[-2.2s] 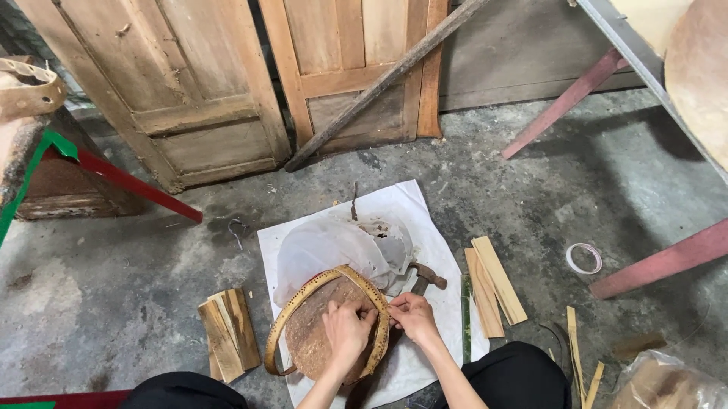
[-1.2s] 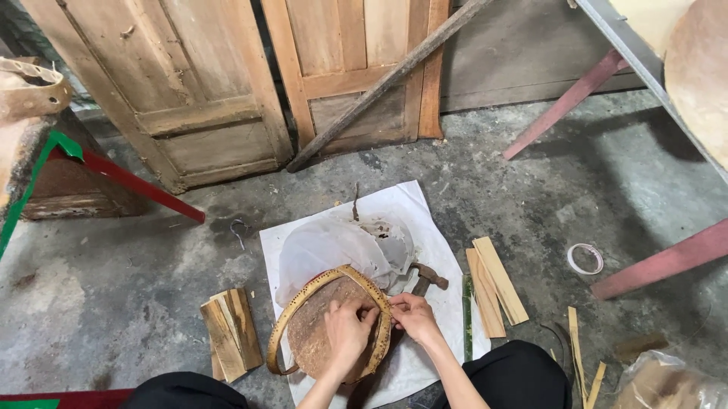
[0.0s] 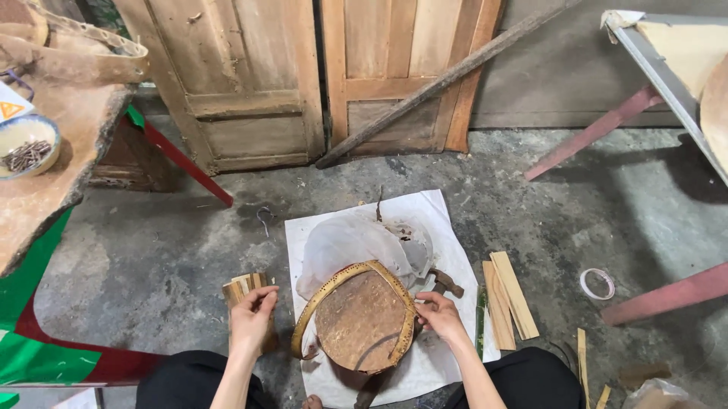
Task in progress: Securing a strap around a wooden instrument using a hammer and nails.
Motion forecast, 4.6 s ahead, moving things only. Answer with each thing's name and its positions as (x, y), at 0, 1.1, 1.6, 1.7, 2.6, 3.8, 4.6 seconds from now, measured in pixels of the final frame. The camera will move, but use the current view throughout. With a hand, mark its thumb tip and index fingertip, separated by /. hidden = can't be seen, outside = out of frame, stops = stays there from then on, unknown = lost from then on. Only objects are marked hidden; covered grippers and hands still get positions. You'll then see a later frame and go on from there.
small metal nail: hidden hidden (300, 299) (301, 298) (311, 287) (320, 281) (319, 282)
left hand: (273, 296)/(277, 290) (284, 301)/(290, 292) (292, 303)/(292, 297) (298, 304)/(296, 296) (323, 288)/(326, 282) (333, 282)/(336, 278) (333, 284)/(335, 279)
right hand: (417, 306)/(415, 298) (419, 307)/(414, 300) (428, 296)/(423, 285) (419, 298)/(412, 283) (354, 323)/(338, 288) (353, 325)/(337, 292) (347, 331)/(336, 292)

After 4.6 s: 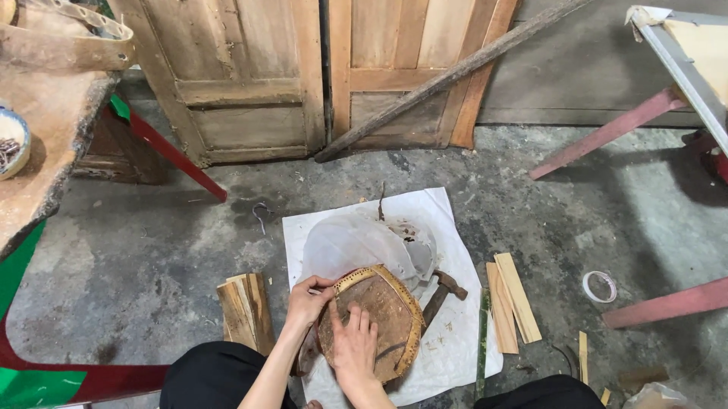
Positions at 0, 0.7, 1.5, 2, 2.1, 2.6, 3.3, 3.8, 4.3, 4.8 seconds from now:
right hand: (346, 345)/(334, 303) (412, 355)/(424, 335) (404, 340)/(420, 329) (405, 342)/(416, 334) (405, 342)/(416, 333) (405, 341)/(416, 333) (389, 297)/(388, 271) (345, 305)/(338, 289) (338, 297)/(334, 289) (339, 299)/(336, 290)

